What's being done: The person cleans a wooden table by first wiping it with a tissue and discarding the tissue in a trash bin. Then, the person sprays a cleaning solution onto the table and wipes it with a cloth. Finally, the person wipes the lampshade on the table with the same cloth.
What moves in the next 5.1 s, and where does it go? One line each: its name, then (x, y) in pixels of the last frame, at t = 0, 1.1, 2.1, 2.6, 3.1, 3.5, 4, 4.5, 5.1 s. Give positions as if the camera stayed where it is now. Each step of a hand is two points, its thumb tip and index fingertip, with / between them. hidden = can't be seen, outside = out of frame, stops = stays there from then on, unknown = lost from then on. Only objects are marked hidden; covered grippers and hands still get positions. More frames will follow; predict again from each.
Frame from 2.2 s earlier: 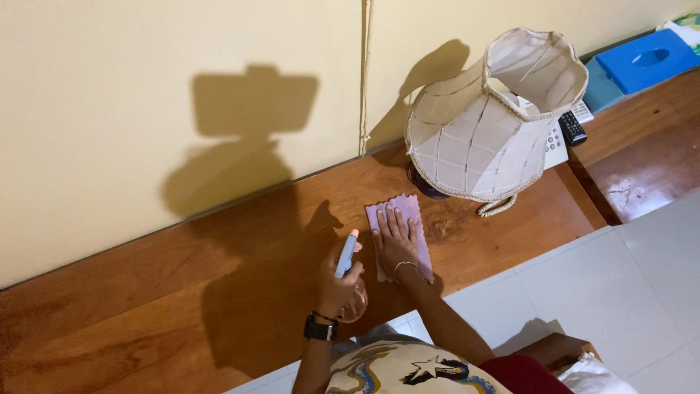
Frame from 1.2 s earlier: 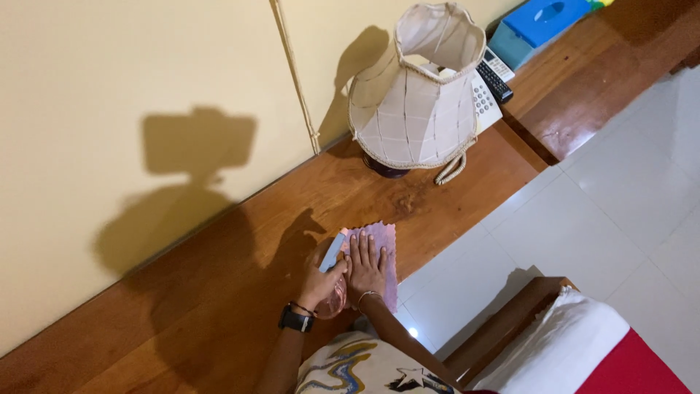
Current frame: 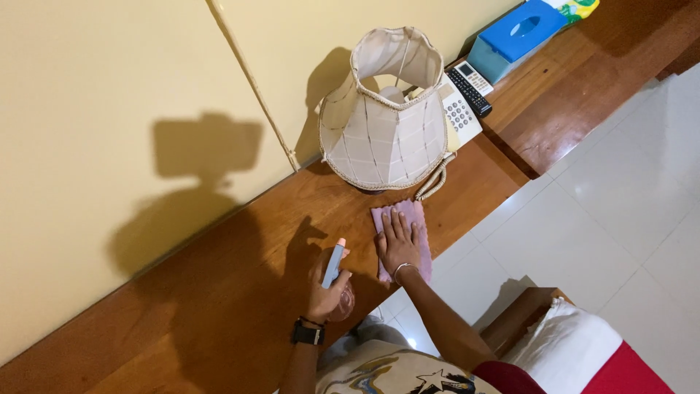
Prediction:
purple cleaning cloth: (401, 239) (415, 227) (437, 264) (493, 158) (433, 146) (430, 141) (434, 148) (446, 137) (458, 138)
pink spray bottle with blue nozzle: (337, 286) (371, 257) (380, 258) stops
left hand: (350, 272)/(347, 253) (382, 245)/(375, 225) (355, 274)/(350, 232) (398, 146)/(382, 117) (400, 85)/(391, 45) (393, 81)/(382, 41) (437, 96)/(440, 79) (451, 97)/(453, 83) (453, 99)/(455, 93)
right hand: (381, 235)/(382, 215) (393, 229)/(384, 216) (445, 247)/(442, 237) (509, 146)/(520, 128) (412, 160)/(404, 151) (417, 150)/(411, 139) (417, 159)/(413, 156) (457, 110)/(455, 94) (459, 105)/(457, 91)

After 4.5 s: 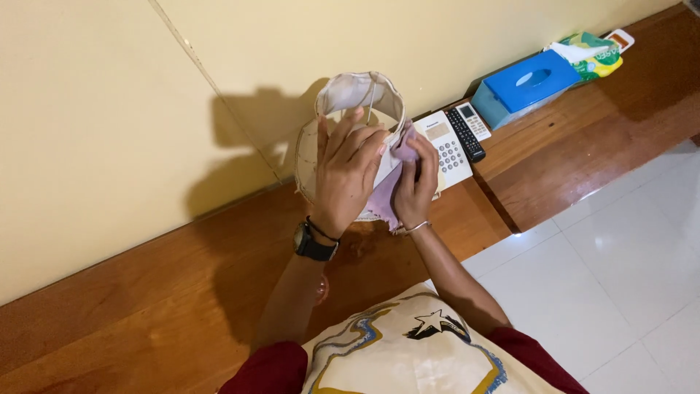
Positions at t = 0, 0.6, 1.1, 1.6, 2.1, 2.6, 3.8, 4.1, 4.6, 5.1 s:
purple cleaning cloth: (394, 181) (409, 182) (422, 181) (435, 176) (392, 166) (421, 181) (395, 113) (388, 142) (382, 166) (355, 145)
cream fabric lampshade: (359, 148) (358, 152) (360, 155) (352, 161) (352, 162) (349, 160) (350, 155) (339, 165) (326, 163) (313, 174)
left hand: (385, 145)/(388, 132) (378, 150)/(383, 144) (369, 152)/(378, 147) (382, 152)/(375, 154) (379, 153)/(374, 154) (378, 152)/(373, 154) (379, 147)/(373, 147) (365, 153)/(362, 158) (358, 153)/(359, 135) (335, 163)/(341, 156)
right hand: (409, 155)/(407, 139) (414, 149)/(413, 135) (428, 155)/(429, 143) (437, 178)/(437, 165) (382, 171)/(389, 146) (439, 163)/(449, 141) (390, 128)/(398, 89) (385, 171)/(387, 144) (383, 166)/(385, 144) (359, 152)/(353, 118)

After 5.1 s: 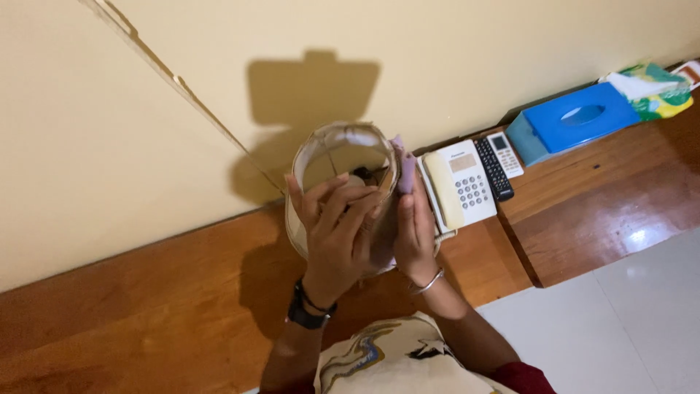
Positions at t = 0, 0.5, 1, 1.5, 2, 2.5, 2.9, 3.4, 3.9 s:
purple cleaning cloth: (401, 181) (410, 223) (402, 180) (407, 199) (398, 167) (385, 191) (402, 217) (344, 170) (366, 159)
cream fabric lampshade: (348, 197) (353, 191) (357, 183) (352, 183) (348, 187) (341, 188) (340, 183) (332, 194) (319, 185)
left hand: (379, 204)/(386, 196) (369, 200)/(376, 193) (358, 177)/(358, 181) (342, 169)/(351, 165) (337, 178)/(345, 167) (326, 176)/(339, 171) (328, 167)/(338, 159) (326, 176)/(333, 156) (312, 176)/(324, 160)
right hand: (406, 189)/(403, 149) (417, 217)/(408, 196) (415, 174)/(413, 124) (397, 218)/(394, 193) (399, 159)/(418, 121) (356, 228)/(362, 193) (412, 220)/(398, 205) (341, 189)/(328, 172) (368, 193)/(362, 170)

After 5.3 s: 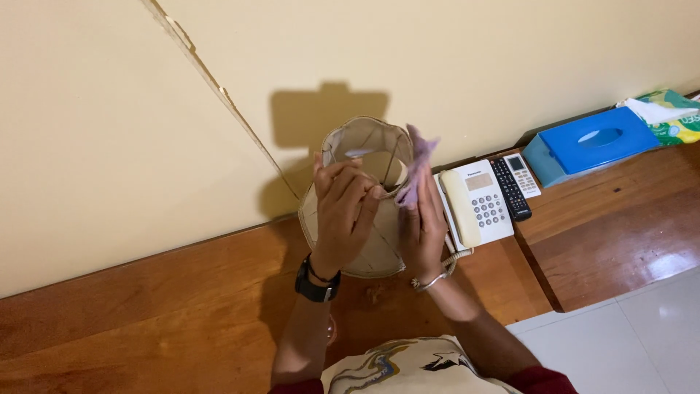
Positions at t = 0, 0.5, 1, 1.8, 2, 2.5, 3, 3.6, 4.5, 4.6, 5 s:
purple cleaning cloth: (415, 170) (428, 223) (402, 182) (424, 215) (445, 189) (424, 174) (434, 181) (409, 185) (426, 210) (427, 213) (429, 221)
cream fabric lampshade: (361, 197) (358, 204) (353, 208) (362, 204) (368, 204) (379, 208) (377, 200) (343, 198) (365, 206) (367, 209) (368, 217)
left hand: (380, 183)/(379, 196) (377, 190)/(363, 205) (369, 193)/(359, 208) (374, 186)/(370, 196) (368, 188)/(374, 194) (381, 192)/(388, 190) (392, 189)/(402, 176) (380, 186)/(389, 182) (396, 198)/(405, 194) (398, 200)/(409, 194) (416, 200)/(408, 194)
right hand: (409, 196)/(418, 165) (439, 218)/(435, 194) (401, 208)/(417, 167) (434, 224)/(435, 208) (462, 189)/(462, 171) (429, 187)/(415, 170) (438, 185)/(433, 170) (410, 191)/(401, 178) (433, 218)/(431, 200) (435, 223)/(432, 205) (438, 238)/(433, 221)

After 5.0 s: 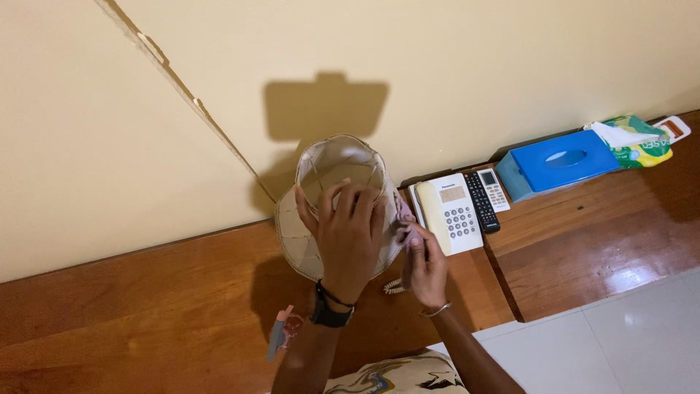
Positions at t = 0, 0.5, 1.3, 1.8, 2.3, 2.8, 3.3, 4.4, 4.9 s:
purple cleaning cloth: (402, 221) (413, 176) (417, 226) (407, 173) (402, 188) (420, 199) (437, 184) (427, 210) (423, 229)
cream fabric lampshade: (338, 211) (354, 208) (350, 212) (348, 215) (349, 214) (352, 207) (358, 214) (367, 211) (363, 216)
left hand: (384, 198)/(378, 192) (394, 207)/(380, 208) (387, 205)/(375, 210) (385, 206)/(370, 213) (383, 206)/(370, 214) (383, 203)/(381, 204) (395, 219)/(395, 217) (409, 212)/(399, 217) (396, 205)/(389, 203)
right hand: (410, 238)/(406, 221) (422, 174)/(413, 160) (427, 236)/(421, 226) (402, 186)/(399, 162) (405, 194)/(398, 181) (432, 195)/(430, 181) (456, 186)/(459, 167) (432, 200)/(423, 190) (433, 228)/(427, 213)

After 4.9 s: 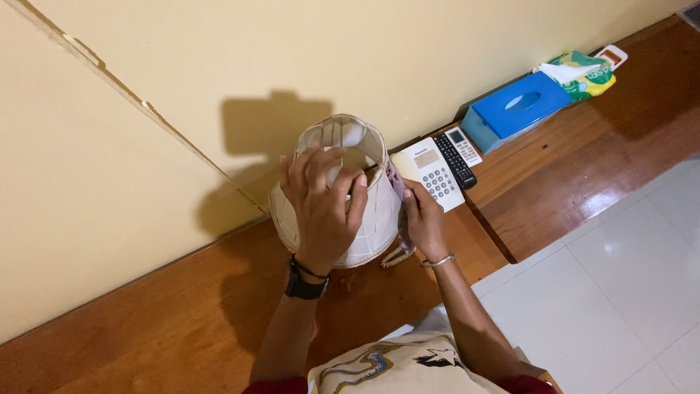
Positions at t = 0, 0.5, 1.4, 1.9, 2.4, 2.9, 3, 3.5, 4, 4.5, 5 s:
purple cleaning cloth: (399, 197) (411, 171) (378, 181) (400, 173) (373, 138) (378, 167) (379, 172) (379, 201) (374, 215) (383, 209) (353, 174)
cream fabric lampshade: (337, 192) (330, 192) (321, 192) (317, 191) (318, 194) (319, 195) (320, 195) (313, 199) (310, 199) (312, 193) (313, 190)
left hand: (364, 175)/(358, 174) (330, 180)/(333, 154) (361, 185)/(361, 178) (345, 186)/(348, 186) (348, 193)/(350, 190) (343, 191)/(349, 188) (344, 191)/(350, 189) (351, 193)/(353, 188) (355, 185)/(350, 183) (350, 183)/(341, 193) (349, 194)/(332, 193)
right hand: (407, 193)/(399, 182) (430, 167)/(420, 152) (379, 186)/(372, 169) (420, 165)/(408, 141) (380, 150)/(365, 130) (381, 169)/(371, 161) (381, 178)/(376, 163) (371, 224)/(373, 206) (364, 250)/(361, 236) (388, 220)/(391, 205) (361, 190)/(358, 175)

